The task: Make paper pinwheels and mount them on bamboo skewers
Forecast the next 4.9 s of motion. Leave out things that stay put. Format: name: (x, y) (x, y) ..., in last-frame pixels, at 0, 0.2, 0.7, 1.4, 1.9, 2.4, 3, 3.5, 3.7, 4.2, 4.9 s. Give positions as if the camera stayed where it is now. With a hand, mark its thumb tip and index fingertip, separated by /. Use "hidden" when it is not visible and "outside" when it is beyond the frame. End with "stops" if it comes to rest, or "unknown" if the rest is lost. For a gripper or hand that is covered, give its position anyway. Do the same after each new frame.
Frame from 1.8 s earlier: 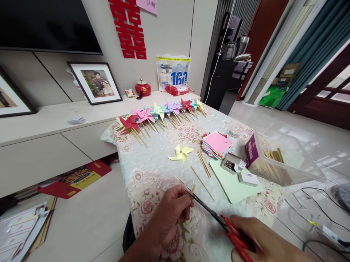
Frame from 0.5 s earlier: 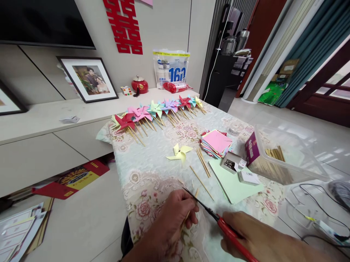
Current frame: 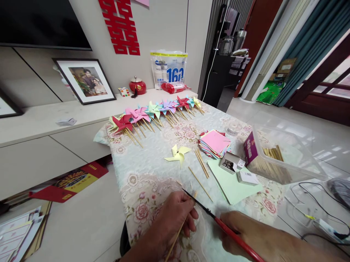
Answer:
red-handled scissors: (218, 221) (218, 221) (201, 232) (187, 237) (200, 248) (175, 211) stops
bamboo skewer: (178, 234) (179, 235) (152, 186) (147, 175) (161, 169) (153, 176) hidden hidden hidden hidden (177, 164)
yellow paper pinwheel: (178, 154) (178, 154) (178, 154) (178, 154) (178, 154) (178, 154) (176, 157) (184, 149) (180, 149) (179, 151) (183, 152)
left hand: (199, 199)/(195, 209) (199, 198)/(195, 208) (168, 184)/(166, 190) (169, 169)/(171, 170) (163, 169)/(165, 174) (165, 155)/(171, 152) (163, 156)/(165, 150) (187, 155)/(180, 148) (186, 154)/(182, 149) (180, 156)/(180, 152) (185, 159)/(187, 158)
right hand: (232, 249)/(232, 245) (232, 249)/(232, 244) (209, 253)/(216, 249) (204, 234)/(198, 227) (216, 252)/(200, 240) (194, 155)/(192, 160) (189, 156)/(188, 159) (195, 147)/(195, 151) (193, 149)/(192, 152) (188, 153)/(187, 148) (188, 154)/(186, 154)

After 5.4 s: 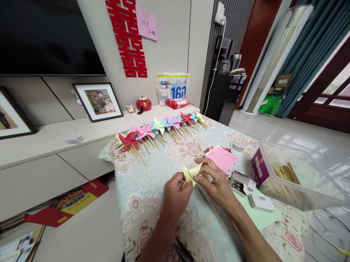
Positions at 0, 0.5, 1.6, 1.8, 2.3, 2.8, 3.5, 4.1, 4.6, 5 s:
bamboo skewer: (183, 186) (183, 186) (182, 185) (181, 185) (182, 186) (180, 184) (187, 191) (193, 177) stops
yellow paper pinwheel: (190, 173) (193, 174) (190, 173) (189, 173) (190, 175) (190, 175) (204, 181) (200, 188) stops
left hand: (192, 182)/(193, 180) (192, 182)/(195, 179) (191, 180)/(192, 179) (191, 179)/(192, 179) (193, 181)/(192, 184) (192, 181)/(191, 183) (192, 177)/(193, 171) (194, 179)/(194, 176) (197, 182)/(196, 178) (195, 180)/(197, 178)
right hand: (195, 175)/(195, 178) (196, 174)/(195, 176) (193, 173)/(198, 172) (192, 173)/(198, 160) (193, 177)/(194, 173) (193, 177)/(196, 177) (207, 177)/(208, 176) (202, 180)/(193, 183) (203, 180)/(196, 184) (203, 179)/(197, 183)

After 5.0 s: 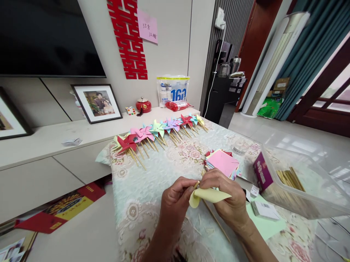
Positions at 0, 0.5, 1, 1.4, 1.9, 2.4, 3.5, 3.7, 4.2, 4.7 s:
left hand: (197, 187)/(199, 185) (196, 187)/(199, 186) (197, 190)/(199, 186) (196, 191)/(197, 186) (194, 190)/(196, 186) (192, 189)/(196, 187) (194, 190)/(195, 187) (192, 190)/(195, 187) (189, 191)/(194, 187) (190, 194)/(198, 190)
right hand: (205, 186)/(199, 191) (205, 188)/(202, 193) (204, 187)/(202, 192) (205, 187)/(201, 191) (204, 186)/(200, 190) (204, 186)/(197, 181) (204, 186)/(197, 180) (203, 187)/(196, 182) (202, 185)/(195, 184) (203, 185)/(197, 188)

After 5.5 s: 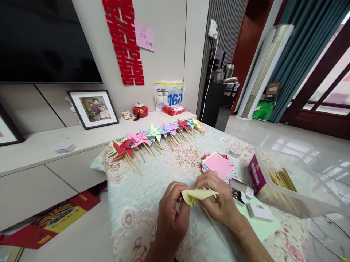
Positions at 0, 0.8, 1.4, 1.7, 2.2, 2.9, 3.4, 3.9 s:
bamboo skewer: hidden (187, 207) (191, 203) (191, 203) hidden hidden (190, 194) (185, 185)
yellow paper pinwheel: (197, 195) (194, 186) (194, 180) (193, 180) (191, 181) (190, 179) (178, 170) (173, 168)
left hand: (187, 196)/(193, 197) (200, 187)/(196, 184) (199, 180)/(196, 181) (199, 181)/(195, 181) (200, 183)/(196, 180) (196, 180)/(193, 178) (191, 179)/(185, 172) (185, 178)/(179, 172)
right hand: (200, 191)/(197, 193) (199, 186)/(197, 183) (206, 178)/(199, 173) (205, 178)/(197, 176) (198, 182)/(197, 180) (204, 178)/(201, 174) (195, 185)/(194, 189) (188, 191)/(192, 197)

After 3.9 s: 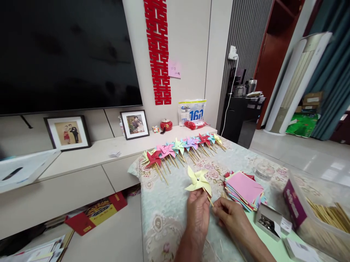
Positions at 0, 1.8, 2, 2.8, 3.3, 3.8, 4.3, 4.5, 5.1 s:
bamboo skewer: (209, 199) (168, 166) stops
yellow paper pinwheel: (199, 180) (163, 156) stops
right hand: (212, 206)/(216, 214) (172, 171)/(171, 174) (171, 172)/(170, 174) (174, 164)/(173, 168) (234, 211)/(234, 219) (245, 248)/(240, 250) (239, 261)/outside (230, 245)/(230, 251) (220, 243)/(219, 248)

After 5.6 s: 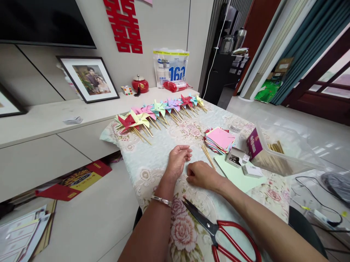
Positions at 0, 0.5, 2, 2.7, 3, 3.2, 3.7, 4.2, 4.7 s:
right hand: (191, 179)/(190, 179) (204, 181)/(205, 185) (240, 120)/(242, 117) (209, 181)/(210, 187) (202, 186)/(204, 188) (201, 185)/(201, 188) (192, 182)/(193, 182) (248, 124)/(247, 126) (245, 116)/(245, 117)

